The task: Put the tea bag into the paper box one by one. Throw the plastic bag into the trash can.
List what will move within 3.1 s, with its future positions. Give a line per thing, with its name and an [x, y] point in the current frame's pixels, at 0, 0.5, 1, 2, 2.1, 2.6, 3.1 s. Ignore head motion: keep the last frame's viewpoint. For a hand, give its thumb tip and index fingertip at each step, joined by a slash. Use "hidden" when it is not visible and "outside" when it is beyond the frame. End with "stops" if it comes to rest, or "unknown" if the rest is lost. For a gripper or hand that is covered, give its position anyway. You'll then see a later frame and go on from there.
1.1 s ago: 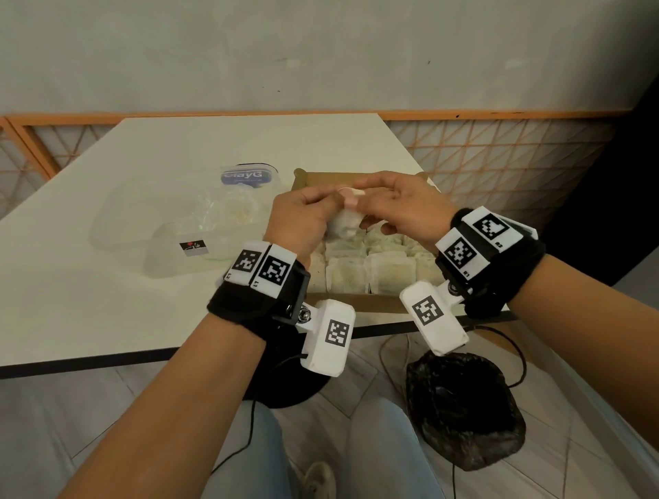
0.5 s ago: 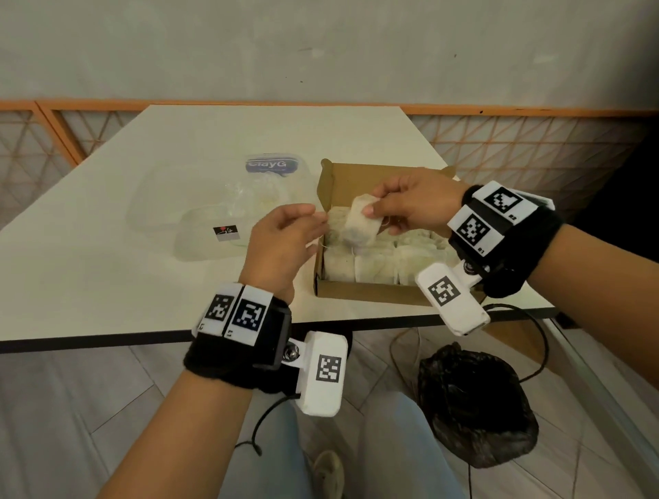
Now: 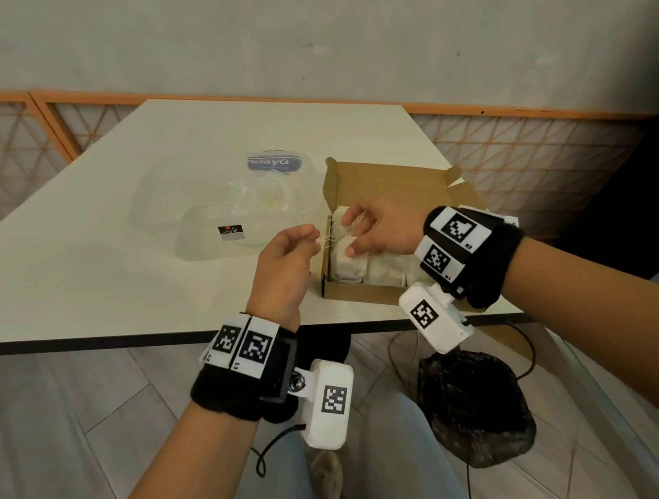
white tea bag: [349, 259] hidden hidden [332, 240] [332, 240] [332, 240] hidden
clear plastic bag: [262, 198] [262, 198] [262, 198] [262, 198] [262, 198] [262, 198] [307, 169]
brown paper box: [396, 240] [396, 240] [402, 240] [380, 220] [380, 220] [379, 220] hidden
clear plastic container: [227, 204] [227, 204] [227, 204] [216, 222] [220, 221] [236, 220] [236, 220]
left hand: [315, 242]/[318, 226] [369, 217]/[381, 203] [365, 261]/[370, 276] [269, 247]/[290, 242] [274, 234]/[278, 224] [237, 223]/[217, 224] [271, 173]/[271, 169]
right hand: [342, 254]/[342, 231] [421, 223]/[419, 207] [421, 278]/[405, 270] [449, 248]/[448, 217] [445, 242]/[452, 213] [407, 207]/[421, 168] [368, 87]/[296, 116]

